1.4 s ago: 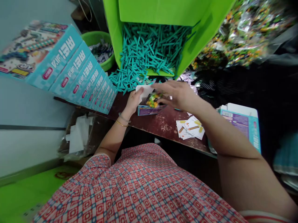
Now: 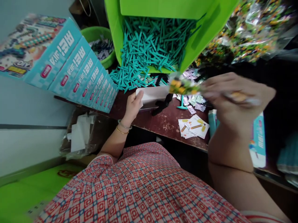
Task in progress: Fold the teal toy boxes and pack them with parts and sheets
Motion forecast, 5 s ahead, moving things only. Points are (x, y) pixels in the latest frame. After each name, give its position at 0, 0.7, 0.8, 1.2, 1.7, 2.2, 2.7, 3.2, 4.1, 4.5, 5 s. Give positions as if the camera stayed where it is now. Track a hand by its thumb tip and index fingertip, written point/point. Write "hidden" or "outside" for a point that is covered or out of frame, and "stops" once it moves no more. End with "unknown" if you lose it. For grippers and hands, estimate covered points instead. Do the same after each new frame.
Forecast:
teal toy box: (153, 99) (152, 98) (151, 97) (150, 97) (154, 97) (154, 98) (154, 97) (152, 103) (128, 96) (131, 100) (137, 103)
flat teal toy box with purple back: (258, 138) (258, 138) (258, 138) (258, 138) (258, 138) (258, 138) (258, 138) (258, 138) (258, 138) (257, 133) (262, 115)
clear bag of colourful bricks: (187, 87) (150, 101) hidden hidden hidden hidden hidden hidden hidden hidden hidden
left hand: (144, 88)/(142, 99) (143, 84)/(144, 92) (143, 84)/(144, 90) (139, 83)/(140, 89) (139, 92)/(143, 93) (145, 97)/(145, 100) (146, 97)/(146, 94) (146, 97)/(150, 95) (123, 113)/(116, 99) (139, 111)/(135, 102) (178, 133)/(177, 116)
right hand: (197, 96)/(196, 95) (160, 96)/(154, 91) (156, 98)/(151, 94) (151, 103)/(149, 101) (180, 104)/(179, 105) (169, 98)/(166, 93) (163, 92)/(162, 87) (156, 99)/(150, 94) (213, 112)/(229, 108) (227, 127)/(229, 124) (233, 129)/(224, 120)

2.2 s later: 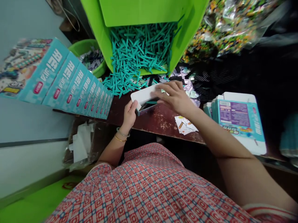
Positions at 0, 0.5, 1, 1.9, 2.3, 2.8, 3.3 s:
teal toy box: (146, 100) (145, 99) (144, 105) (121, 101) (126, 104) (131, 106) (131, 106)
flat teal toy box with purple back: (240, 121) (240, 121) (240, 121) (240, 121) (245, 121) (235, 102) (156, 110)
left hand: (136, 100)/(138, 103) (139, 99)/(139, 96) (138, 99)/(143, 97) (119, 118)/(111, 105) (136, 114)/(130, 106) (174, 131)/(171, 115) (153, 108)/(148, 102)
right hand: (159, 98)/(155, 94) (154, 93)/(152, 89) (148, 100)/(142, 96) (206, 106)/(222, 100) (222, 120)/(224, 117) (225, 121)/(217, 114) (161, 115)/(164, 105)

